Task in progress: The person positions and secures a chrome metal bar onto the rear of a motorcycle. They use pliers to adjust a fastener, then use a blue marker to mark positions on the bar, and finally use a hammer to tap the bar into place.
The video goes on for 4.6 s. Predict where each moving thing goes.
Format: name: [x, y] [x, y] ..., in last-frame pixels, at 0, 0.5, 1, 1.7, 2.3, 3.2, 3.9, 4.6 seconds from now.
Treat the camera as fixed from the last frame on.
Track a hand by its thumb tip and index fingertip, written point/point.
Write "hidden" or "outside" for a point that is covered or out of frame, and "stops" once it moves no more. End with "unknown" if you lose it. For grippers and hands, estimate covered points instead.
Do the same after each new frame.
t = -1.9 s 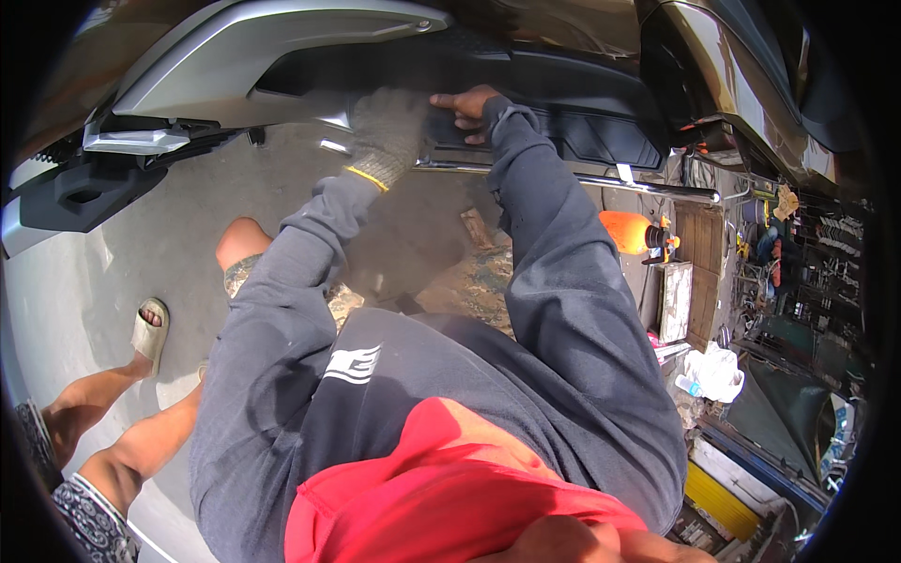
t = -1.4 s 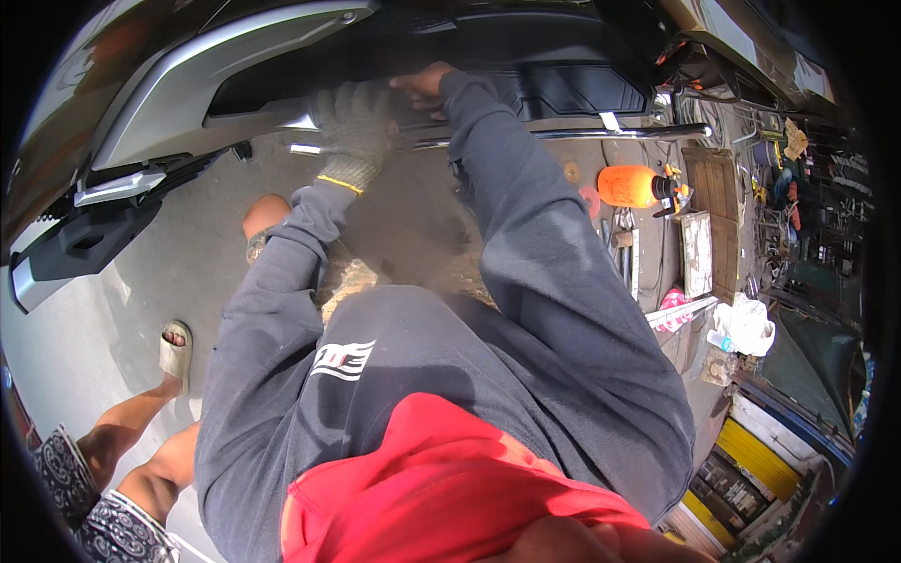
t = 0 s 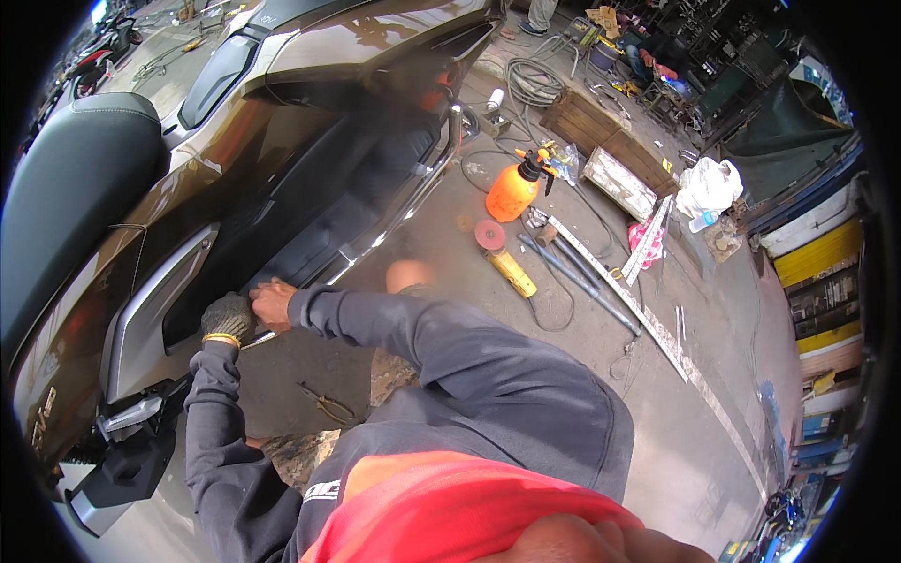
left hand: [249, 314]/[242, 304] [260, 317]/[248, 294] [263, 314]/[248, 295] [263, 306]/[252, 296] [290, 386]/[272, 369] [329, 403]/[322, 394] [353, 388]/[346, 376] [363, 376]/[356, 371]
right hand: [266, 321]/[262, 313] [280, 310]/[264, 285] [274, 272]/[277, 258] [270, 285]/[288, 272] [283, 308]/[272, 272] [414, 181]/[395, 155] [381, 220]/[363, 193] [368, 206]/[363, 189]

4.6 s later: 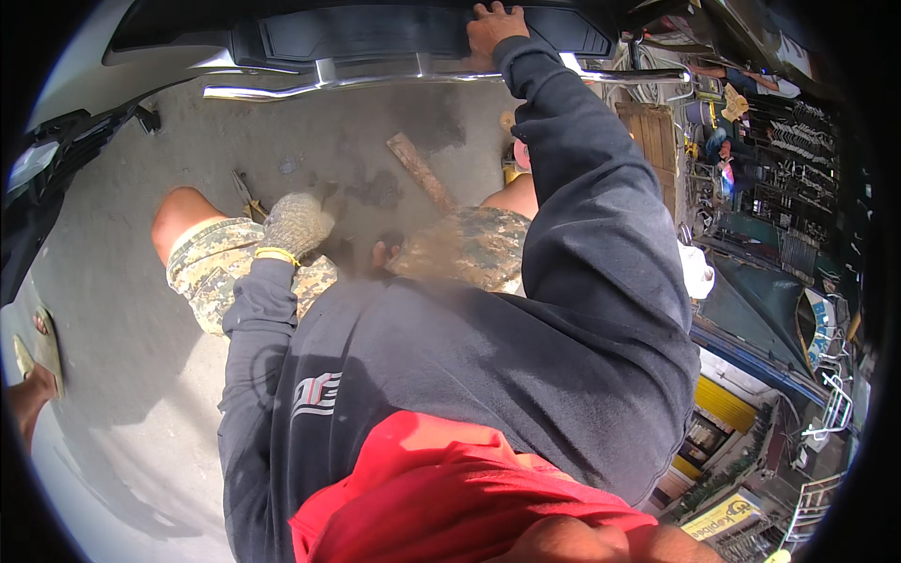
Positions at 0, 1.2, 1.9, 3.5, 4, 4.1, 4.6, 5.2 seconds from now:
yellow-handled pliers: [249, 198] [249, 198] [249, 198] [249, 198] [249, 198] [249, 198] [226, 188] [500, 217]
blue T-handle hex key: hidden hidden hidden hidden [309, 261] [296, 266] [220, 250] [484, 239]
left hand: [338, 201]/[328, 190] [384, 271]/[385, 258] [400, 292]/[401, 283] [378, 84]/[386, 39] [341, 221]/[313, 209] [331, 240]/[308, 230] [245, 187]/[205, 206] [484, 193]/[474, 199]
right hand: [470, 41]/[476, 24] [412, 66]/[434, 37] [419, 30]/[438, 38] unknown

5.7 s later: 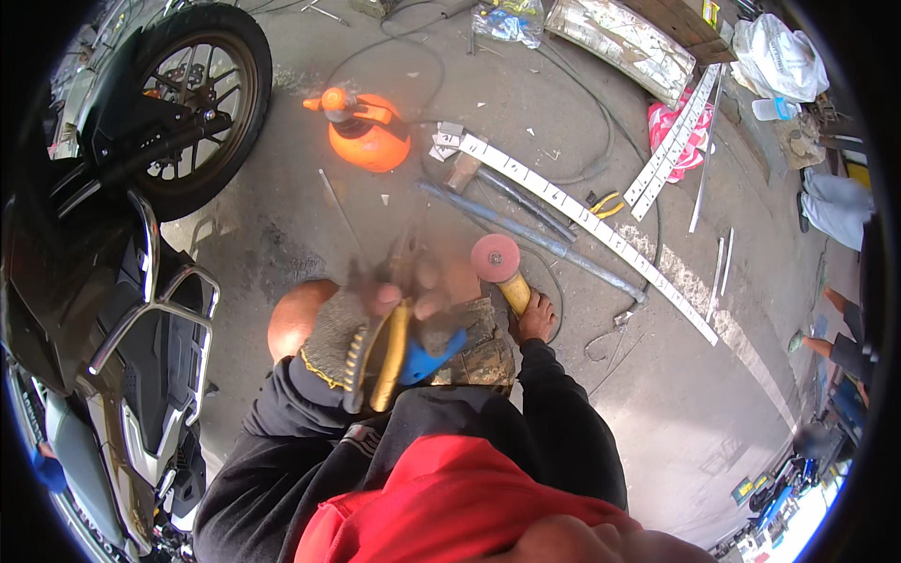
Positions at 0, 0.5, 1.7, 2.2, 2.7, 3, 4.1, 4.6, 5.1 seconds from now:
blue T-handle hex key: [427, 359] hidden hidden hidden outside outside outside hidden outside

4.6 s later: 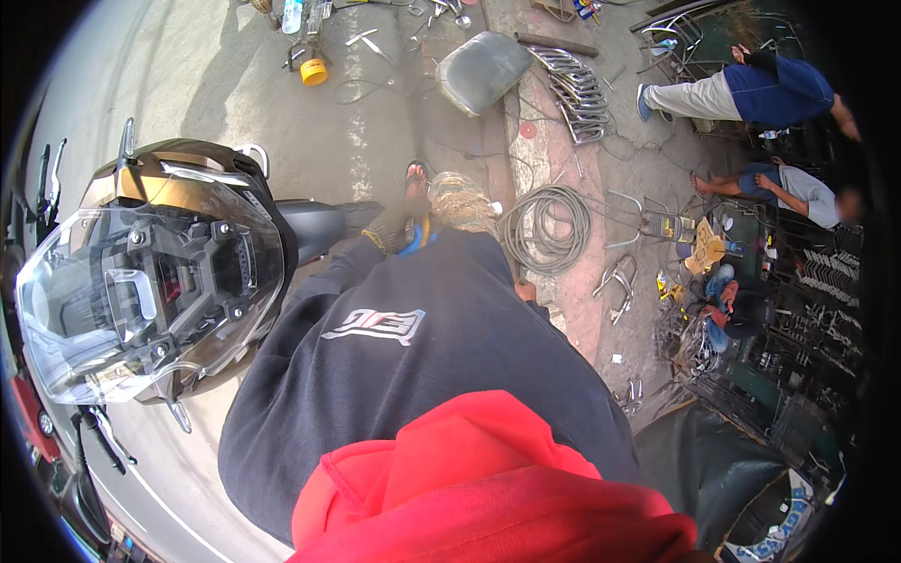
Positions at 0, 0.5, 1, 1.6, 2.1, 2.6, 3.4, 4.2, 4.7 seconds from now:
yellow-handled pliers: [422, 229] [406, 144] [377, 45] outside hidden hidden hidden hidden hidden
blue T-handle hex key: [412, 242] [398, 153] [371, 60] hidden hidden hidden hidden hidden hidden
left hand: [424, 206]/[429, 210] [402, 123]/[409, 125] [381, 37]/[383, 41] outside outside outside outside outside outside
right hand: [513, 282]/[514, 287] [510, 138]/[510, 144] [497, 135]/[498, 142] outside [476, 31]/[472, 44] [560, 15]/[555, 20] outside outside outside

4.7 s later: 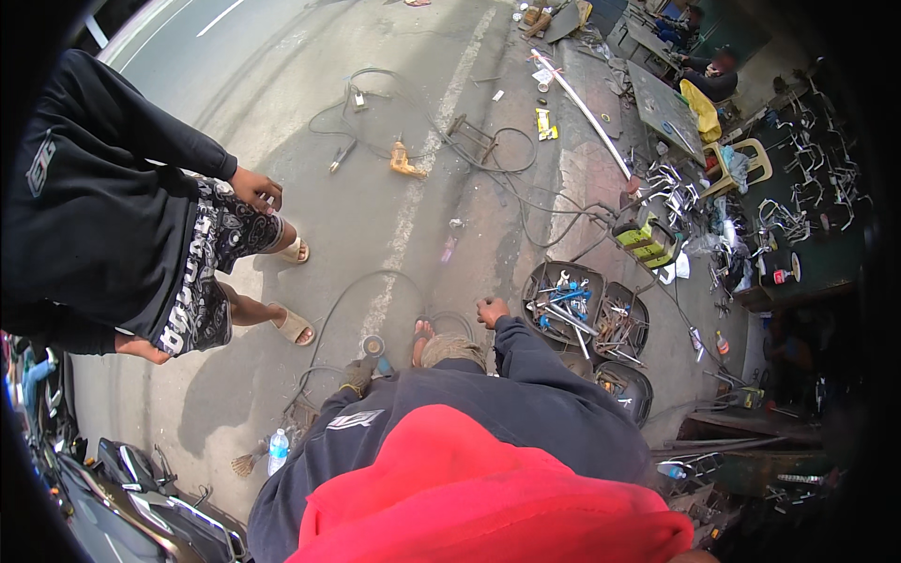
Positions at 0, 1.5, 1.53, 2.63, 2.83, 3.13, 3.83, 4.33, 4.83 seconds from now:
left hand: [371, 358]/[368, 370] [367, 173]/[366, 173] [368, 171]/[366, 172] [378, 173]/[378, 190] [389, 195]/[394, 210] [409, 219]/[416, 238] [405, 251]/[415, 263] [352, 225]/[351, 230] [350, 224]/[354, 229]
right hand: [477, 302]/[477, 305] [487, 176]/[487, 182] [484, 182]/[485, 188] [415, 132]/[417, 135] [386, 139]/[389, 142] [352, 144]/[355, 147] [363, 162]/[366, 163] [335, 214]/[341, 220] [361, 236]/[367, 238]

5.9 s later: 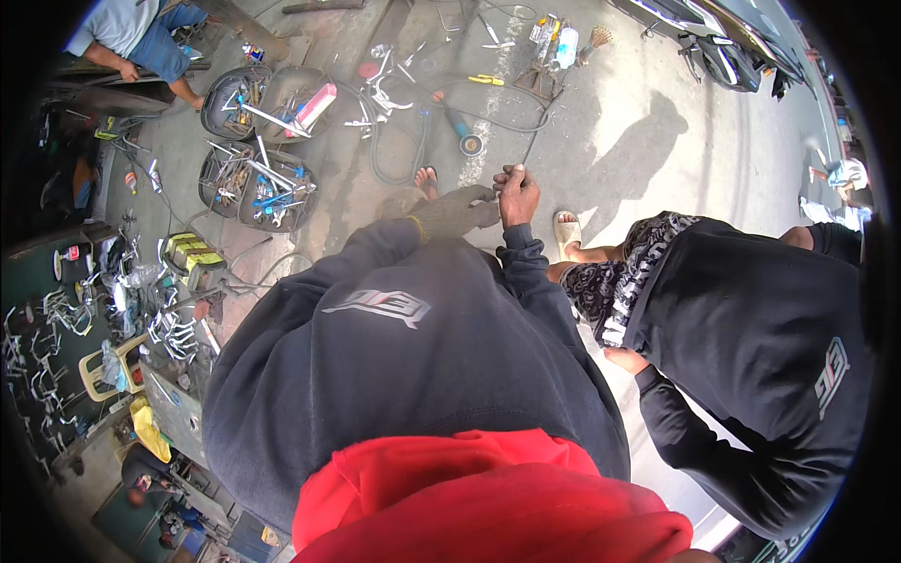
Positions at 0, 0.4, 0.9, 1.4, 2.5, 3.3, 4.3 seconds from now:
thin metal rod: [527, 155] [528, 109] [504, 54] hidden hidden hidden hidden
left hand: [492, 218]/[493, 203] [485, 139]/[494, 132] [461, 86]/[474, 83] [448, 18]/[444, 17] outside outside outside
right hand: [517, 163]/[501, 168] [527, 109]/[509, 123] [505, 45]/[498, 63] outside/[454, 14] outside outside outside

